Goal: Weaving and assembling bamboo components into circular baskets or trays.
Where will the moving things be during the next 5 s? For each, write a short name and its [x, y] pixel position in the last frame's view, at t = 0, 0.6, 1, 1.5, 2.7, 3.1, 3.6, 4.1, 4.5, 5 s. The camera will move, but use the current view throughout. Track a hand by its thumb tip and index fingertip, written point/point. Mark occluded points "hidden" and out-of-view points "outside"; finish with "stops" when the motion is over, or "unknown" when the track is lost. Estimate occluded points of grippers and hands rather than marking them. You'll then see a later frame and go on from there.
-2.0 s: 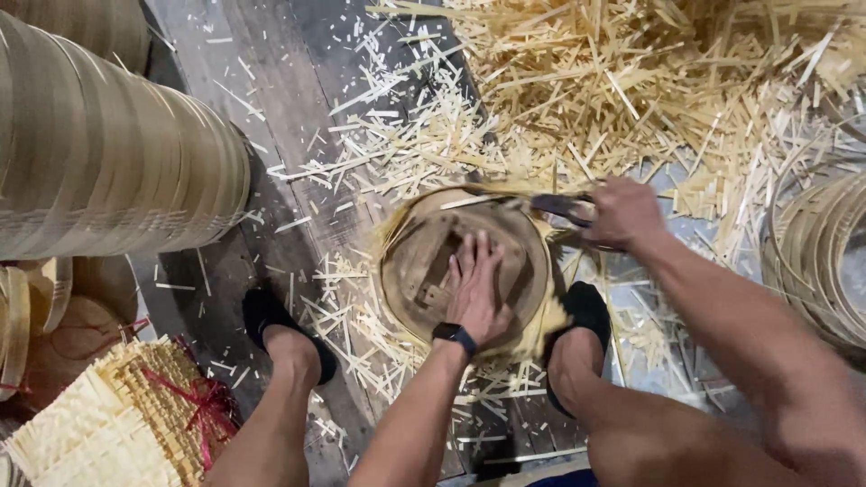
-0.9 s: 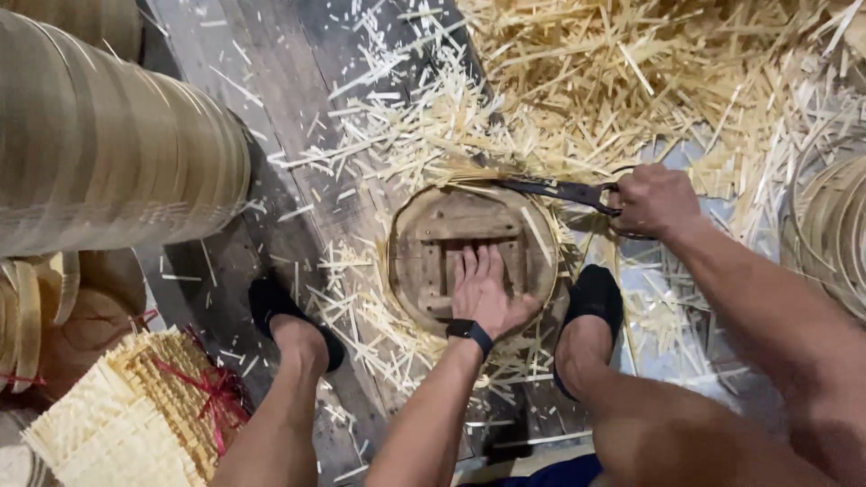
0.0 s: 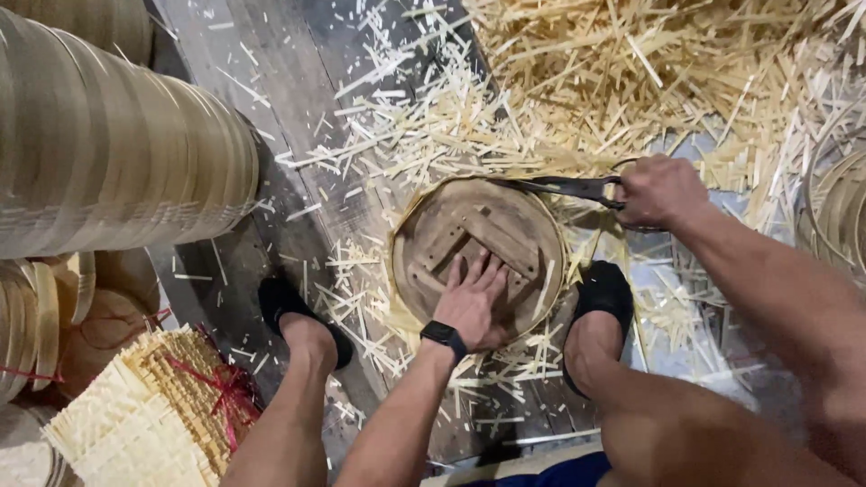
black scissors: [582, 188] [578, 198] [573, 193] [569, 188] [562, 190] [572, 200] [575, 201] [596, 152] [640, 161] [640, 161]
round wooden mold: [476, 262] [476, 270] [474, 266] [470, 264] [478, 266] [474, 275] [471, 277] [477, 274] [500, 280] [487, 276]
round woven bamboo tray: [476, 264] [475, 272] [473, 268] [470, 266] [478, 268] [474, 277] [471, 278] [476, 276] [495, 285] [483, 281]
left hand: [503, 334]/[501, 268] [517, 294]/[469, 236] [523, 298]/[481, 231] [496, 320]/[502, 248] [523, 303]/[487, 251] [500, 332]/[495, 264] [476, 322]/[501, 281] [484, 315]/[496, 285] [502, 191]/[490, 192] [481, 187]/[468, 196]
right hand: [615, 213]/[624, 195] [611, 215]/[626, 190] [604, 207]/[617, 194] [595, 200]/[618, 192] [584, 214]/[611, 189] [605, 204]/[625, 189] [610, 211]/[628, 195] [618, 195]/[634, 178] [566, 252]/[571, 249] [558, 250]/[562, 253]

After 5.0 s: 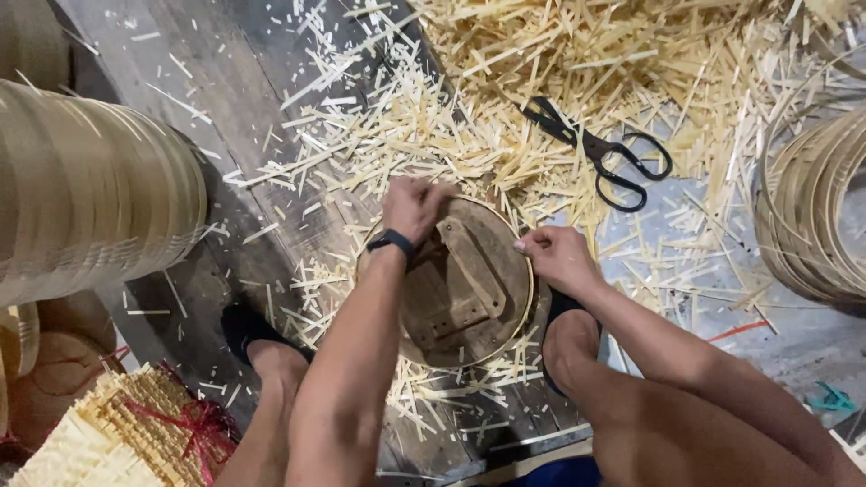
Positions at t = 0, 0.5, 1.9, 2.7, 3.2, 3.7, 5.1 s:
round wooden mold: [449, 280] [441, 278] [429, 247] [502, 251] [432, 240] stops
round woven bamboo tray: [449, 281] [437, 284] [420, 265] [309, 223] [408, 239] [429, 189] outside
left hand: [438, 184]/[427, 194] [365, 241]/[360, 241] [376, 302]/[375, 311] [173, 273]/[215, 269] [340, 207]/[322, 201] [410, 295]/[426, 268] [149, 335]/[99, 307]
right hand: [522, 243]/[527, 246] [512, 273]/[521, 269] [490, 243]/[508, 216] [545, 220]/[502, 227] [539, 267]/[536, 275] [540, 266]/[543, 269] [538, 255]/[546, 264]

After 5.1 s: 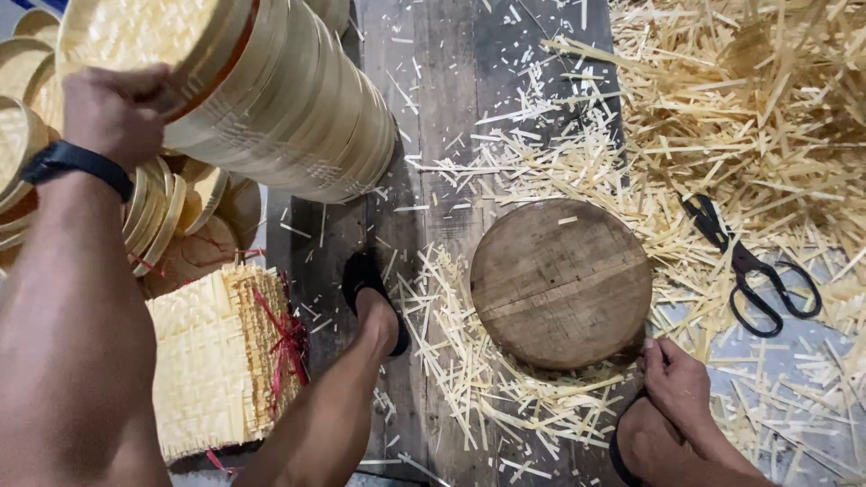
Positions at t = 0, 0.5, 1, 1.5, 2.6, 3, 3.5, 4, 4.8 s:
square woven bamboo mat: [196, 368] [196, 368] [196, 368] [187, 372] [279, 335] [565, 281] [559, 272] [601, 265] [564, 274]
left hand: [307, 244]/[292, 205] [291, 233]/[252, 185] [284, 266]/[219, 224] [262, 382]/[203, 383] [247, 430]/[241, 415] [522, 390]/[527, 368] [488, 285]/[468, 284] [561, 329]/[561, 322] [489, 285]/[462, 292]
right hand: [648, 343]/[648, 356] [649, 343]/[650, 358] [652, 342]/[654, 358] [646, 342]/[648, 353] [662, 337]/[658, 353] [686, 303]/[674, 306] [631, 305]/[658, 282] [559, 325]/[558, 284] [794, 343]/[841, 320]

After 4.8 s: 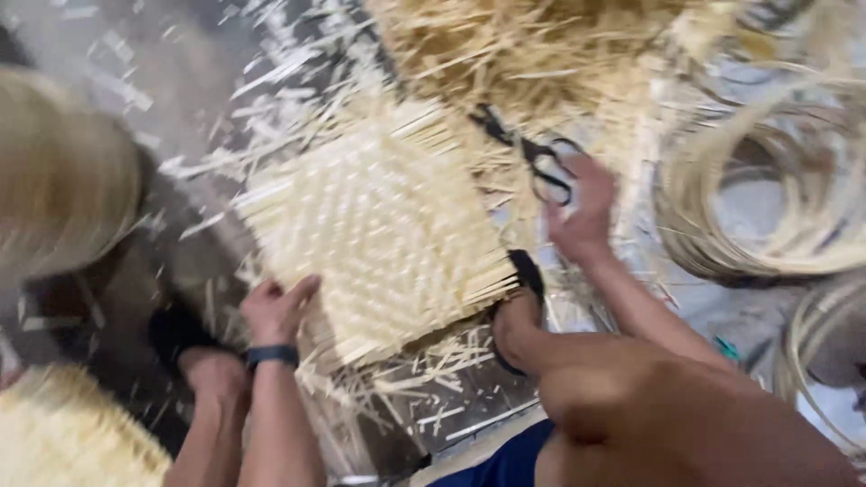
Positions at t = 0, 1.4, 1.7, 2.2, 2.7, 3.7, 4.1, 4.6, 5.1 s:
thin bamboo hoop: hidden outside [602, 71] [420, 195] [359, 214] [376, 222] [380, 222] [374, 231] [389, 239]
left hand: [312, 281]/[288, 303] [338, 250]/[264, 245] [425, 206]/[482, 207] [230, 235]/[260, 243] [256, 255]/[250, 249] [293, 261]/[287, 260] [298, 258]/[290, 256] [292, 229]/[267, 215] [323, 150]/[324, 147]
right hand: [551, 203]/[567, 171] outside [680, 270]/[662, 235] [531, 75]/[509, 116] [434, 167]/[433, 145] [439, 175]/[443, 159] [443, 170]/[447, 160] [428, 209]/[430, 179] [372, 304]/[350, 265]

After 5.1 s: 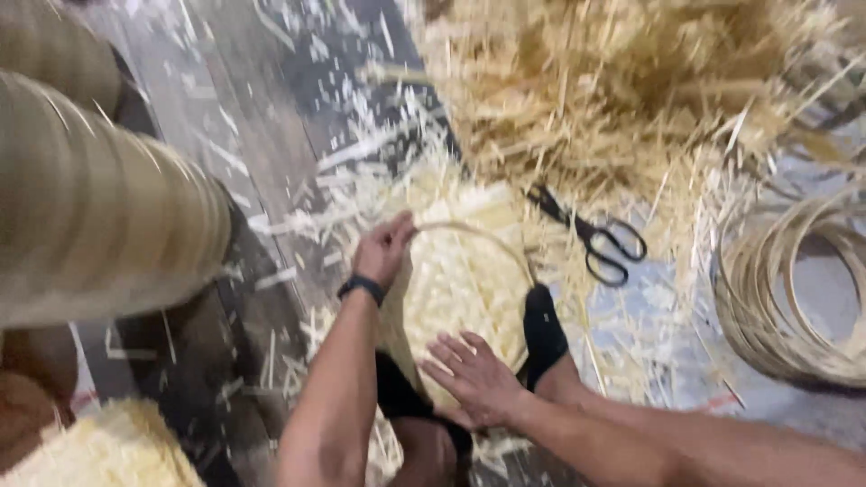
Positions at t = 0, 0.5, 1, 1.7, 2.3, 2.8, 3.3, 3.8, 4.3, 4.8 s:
black scissors: [585, 230] [585, 230] [585, 230] [585, 230] [585, 230] [572, 218] [578, 271] [542, 285] [539, 261] [544, 250]
round wooden mold: hidden hidden hidden hidden [459, 289] [456, 299] [458, 309] [453, 303] [457, 308] [461, 304]
square woven bamboo mat: [460, 298] [459, 315] [457, 302] [424, 280] [456, 299] [456, 301] [458, 311] [453, 305] [457, 311] [461, 307]
thin bamboo hoop: [457, 311] [456, 317] [456, 305] [425, 283] [456, 301] [456, 301] [458, 311] [453, 305] [457, 311] [461, 307]
left hand: [408, 223]/[407, 217] [418, 226]/[416, 241] [396, 227]/[392, 228] [312, 307]/[319, 313] [297, 296]/[334, 283] [413, 241]/[387, 214] [441, 250]/[429, 231] [504, 305]/[411, 278] [509, 328]/[443, 263] [501, 352]/[464, 268]
right hand: [438, 383]/[422, 341] [448, 217]/[453, 238] [492, 211]/[498, 231] [598, 277]/[601, 283] [572, 217]/[538, 234] [587, 257]/[601, 237] [588, 306]/[601, 291] [562, 308]/[579, 304] [556, 277]/[581, 266] [572, 266]/[585, 255]

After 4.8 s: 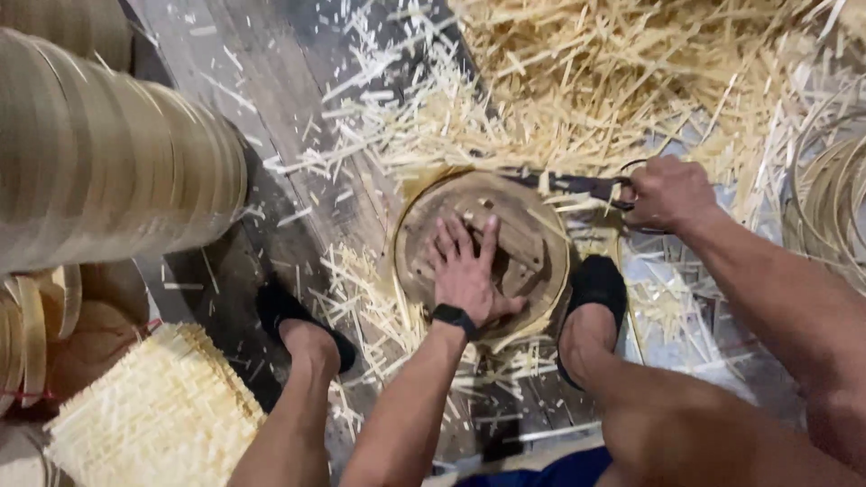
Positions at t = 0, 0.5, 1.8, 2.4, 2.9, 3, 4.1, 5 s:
black scissors: [589, 187] [591, 186] [541, 183] [575, 181] [574, 185] [573, 193] [562, 193] [574, 176]
round wooden mold: [482, 253] [482, 258] [476, 264] [475, 257] [477, 261] [476, 265] [466, 260] [460, 267]
square woven bamboo mat: [482, 256] [482, 259] [476, 265] [475, 258] [477, 262] [476, 267] [466, 262] [460, 269]
thin bamboo hoop: [482, 256] [482, 259] [476, 265] [475, 258] [477, 262] [476, 267] [466, 262] [460, 269]
left hand: [524, 302]/[483, 215] [536, 292]/[482, 219] [505, 318]/[506, 241] [527, 287]/[477, 238] [514, 313]/[490, 251] [509, 319]/[494, 255] [524, 289]/[478, 219] [487, 321]/[504, 258]
right hand: [619, 205]/[638, 190] [623, 211]/[642, 195] [582, 205]/[599, 182] [607, 199]/[622, 184] [606, 200]/[624, 186] [593, 206]/[617, 184] [588, 211]/[609, 188] [607, 199]/[620, 187]

